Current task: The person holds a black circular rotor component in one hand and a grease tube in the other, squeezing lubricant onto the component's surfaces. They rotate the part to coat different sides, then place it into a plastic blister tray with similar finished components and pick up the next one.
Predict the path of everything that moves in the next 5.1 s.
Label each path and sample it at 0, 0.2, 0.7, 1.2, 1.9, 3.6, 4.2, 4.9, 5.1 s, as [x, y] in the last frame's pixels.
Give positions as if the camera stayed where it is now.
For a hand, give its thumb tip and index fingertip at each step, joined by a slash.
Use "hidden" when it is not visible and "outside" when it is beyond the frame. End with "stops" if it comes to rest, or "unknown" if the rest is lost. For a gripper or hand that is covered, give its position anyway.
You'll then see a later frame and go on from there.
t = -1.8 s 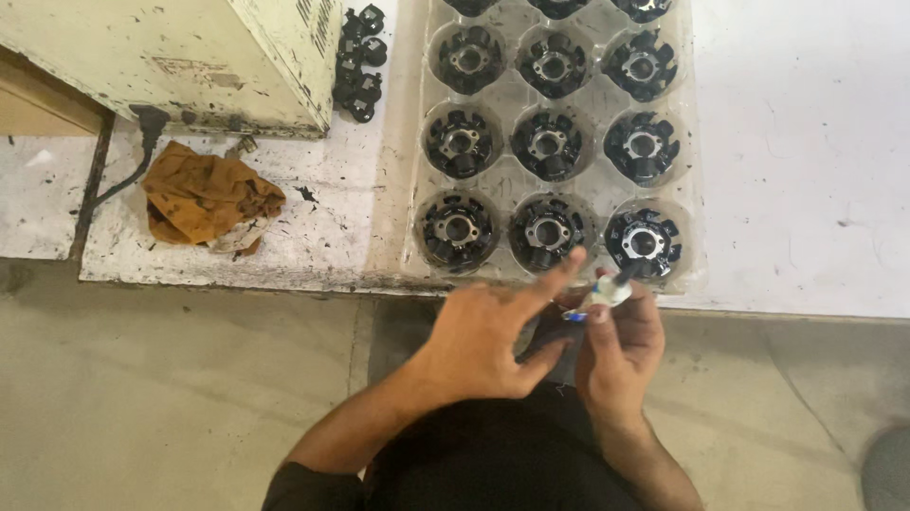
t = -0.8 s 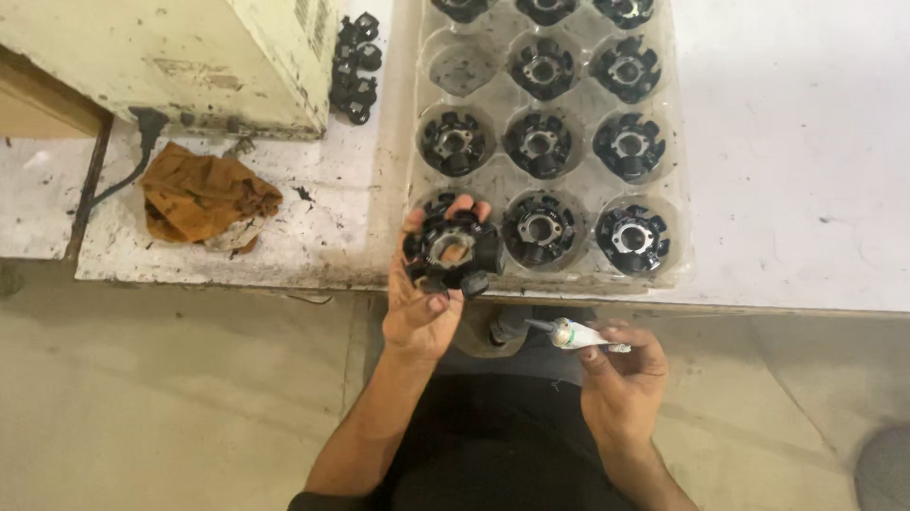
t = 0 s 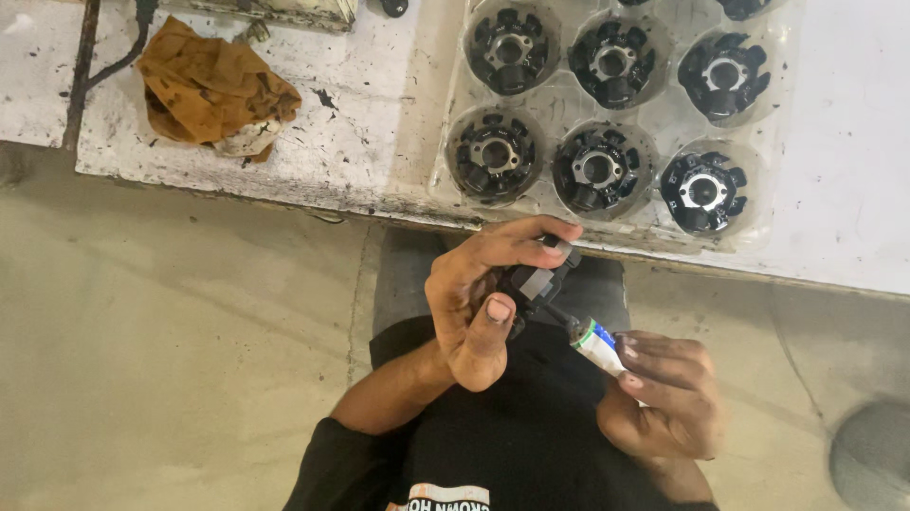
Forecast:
white grease tube with nozzle: [597, 346] [596, 351] [602, 370] [607, 373] [611, 359] [683, 329] [613, 350] stops
black circular rotor: [533, 281] [539, 283] [553, 317] [525, 286] [522, 276] outside stops
black circular rotor: hidden hidden hidden hidden hidden hidden [594, 210] [570, 222] [569, 213]
left hand: [504, 296]/[549, 253] [508, 294]/[553, 252] [501, 306]/[551, 273] [457, 266]/[507, 237] [470, 252]/[526, 232] outside [543, 284]/[567, 245] [556, 286]/[577, 251] [556, 278]/[579, 247]
right hand: [620, 354]/[636, 375] [618, 360]/[627, 380] [624, 379]/[632, 400] [626, 384]/[643, 403] [624, 364]/[646, 390] [687, 343]/[722, 356] [621, 353]/[660, 374] [634, 371]/[647, 386] [639, 365]/[645, 382]

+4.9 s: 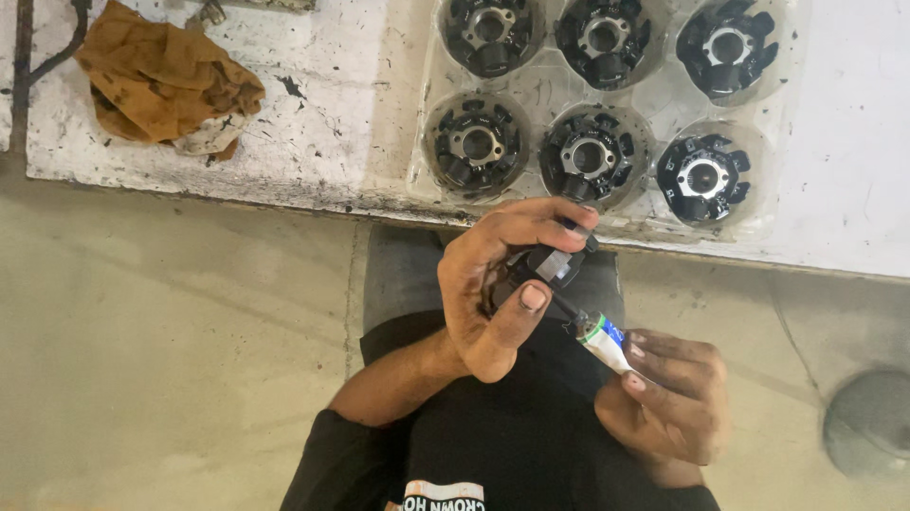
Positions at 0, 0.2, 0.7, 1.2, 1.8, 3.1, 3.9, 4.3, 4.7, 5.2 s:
white grease tube with nozzle: [604, 343] [606, 343] [608, 344] [622, 338] [613, 326] [628, 299] [651, 334] [617, 343] [598, 358] [590, 360]
black circular rotor: [543, 270] [545, 265] [534, 259] [541, 262] [536, 251] hidden hidden hidden hidden hidden
black circular rotor: outside outside outside outside outside outside [595, 244] [485, 221] [518, 285] [528, 294]
left hand: [540, 285]/[563, 244] [540, 276]/[565, 240] [486, 252]/[530, 222] [484, 234]/[539, 214] [484, 215]/[538, 198] unknown
right hand: [624, 360]/[637, 377] [629, 354]/[635, 373] [637, 355]/[643, 374] [631, 348]/[664, 373] [640, 334]/[653, 358] [630, 304]/[664, 323] [658, 341]/[697, 356] [620, 347]/[664, 369] [615, 360]/[643, 387] [599, 381]/[615, 395]

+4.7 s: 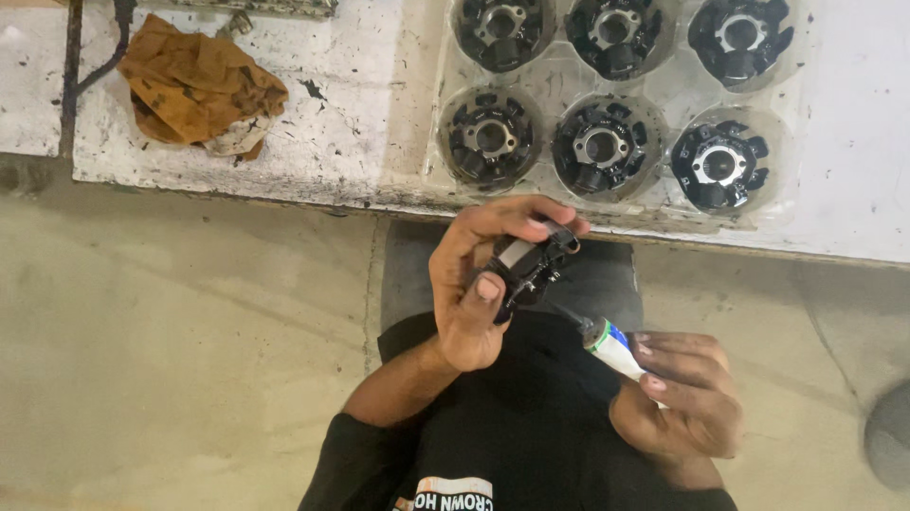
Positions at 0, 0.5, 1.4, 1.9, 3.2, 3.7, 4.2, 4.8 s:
white grease tube with nozzle: [614, 349] [606, 352] [617, 352] [620, 336] [672, 343] [677, 324] [711, 317] [654, 335]
black circular rotor: [529, 265] [540, 275] [528, 263] [543, 265] hidden outside hidden hidden
left hand: [483, 282]/[534, 233] [526, 296]/[561, 247] [472, 250]/[520, 223] [492, 240]/[542, 217] unknown
right hand: [633, 351]/[661, 378] [617, 374]/[633, 386] [632, 370]/[652, 389] [628, 359]/[653, 372] [662, 380]/[716, 375] [683, 326]/[719, 350] [710, 323]/[757, 344] [658, 340]/[705, 356]

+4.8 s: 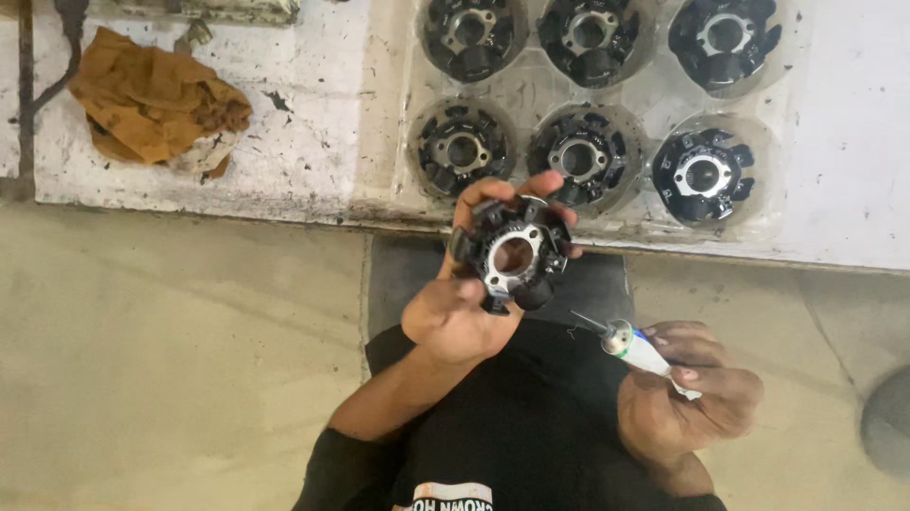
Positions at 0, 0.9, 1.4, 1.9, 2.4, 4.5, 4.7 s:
white grease tube with nozzle: [638, 351] [602, 368] [607, 371] [625, 366] [623, 364] [689, 355] [760, 379]
black circular rotor: [512, 254] [530, 309] [530, 294] [530, 293] [534, 293] hidden hidden
left hand: [468, 279]/[509, 196] [529, 330]/[553, 285] [497, 305]/[533, 273] [475, 270]/[526, 241] [482, 264]/[533, 240] unknown
right hand: [643, 356]/[691, 373] [625, 380]/[639, 399] [623, 388]/[640, 401] [649, 370]/[679, 403] [649, 365]/[676, 398] [697, 366]/[744, 391] [752, 386]/[796, 406]

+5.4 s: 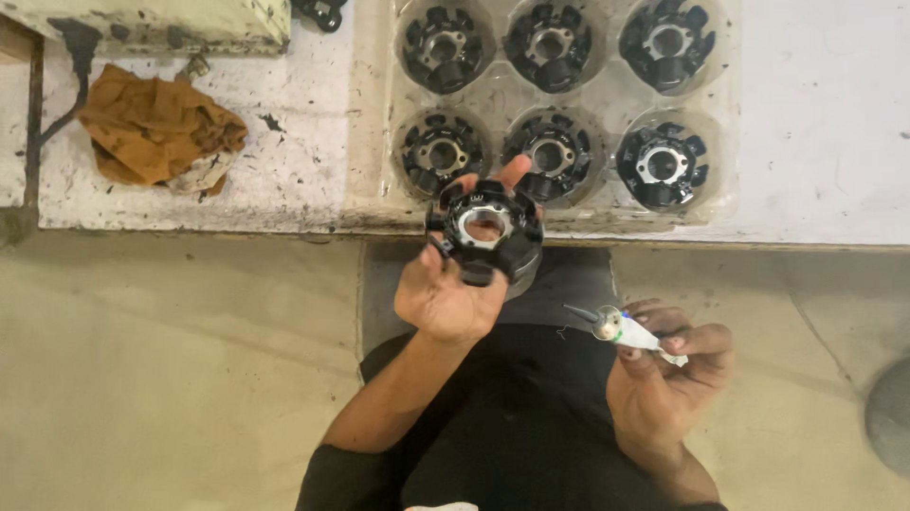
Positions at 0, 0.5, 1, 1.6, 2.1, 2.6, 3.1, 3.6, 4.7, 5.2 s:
white grease tube with nozzle: [630, 332] [587, 349] [577, 351] [579, 350] [585, 351] [599, 341] [596, 343] [640, 356] [672, 322] [682, 322]
black circular rotor: [485, 230] [472, 258] [495, 272] [509, 272] [505, 271] [510, 275] [513, 271] [503, 224] outside outside
left hand: [433, 250]/[470, 175] [404, 217]/[472, 204] [466, 281]/[496, 250] [481, 278]/[515, 251] [471, 265]/[509, 244] [453, 250]/[506, 231] [453, 238]/[514, 223] [446, 187]/[503, 178] unknown
right hand: [628, 344]/[668, 351] [591, 347]/[641, 367] [600, 350]/[622, 370] [605, 359]/[608, 377] [606, 363]/[614, 376] [614, 345]/[651, 373] [598, 357]/[639, 369] [648, 350]/[691, 382] [668, 327]/[709, 346] [686, 334]/[723, 349]

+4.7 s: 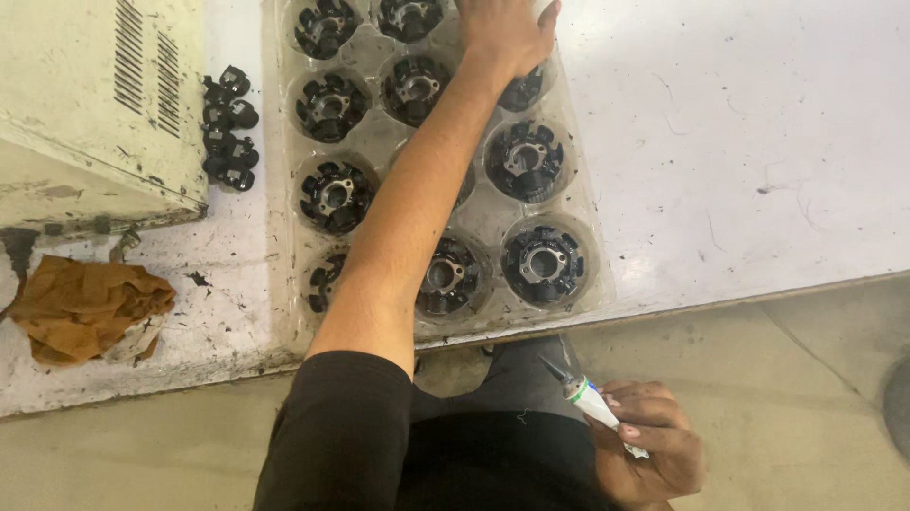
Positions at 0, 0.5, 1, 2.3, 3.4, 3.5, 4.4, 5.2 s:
white grease tube with nozzle: [594, 405] [604, 402] [607, 362] [528, 413] [515, 440] [515, 440] [541, 434] [533, 420]
black circular rotor: hidden [527, 13] [480, 384] [394, 371] [404, 380] [404, 378] [434, 378] [435, 361]
right hand: [593, 410]/[630, 425] [610, 414]/[644, 426] [610, 380]/[632, 365] [533, 418]/[569, 423] [540, 450]/[540, 462] [533, 456]/[540, 462] [542, 428]/[584, 463] [549, 421]/[580, 449]

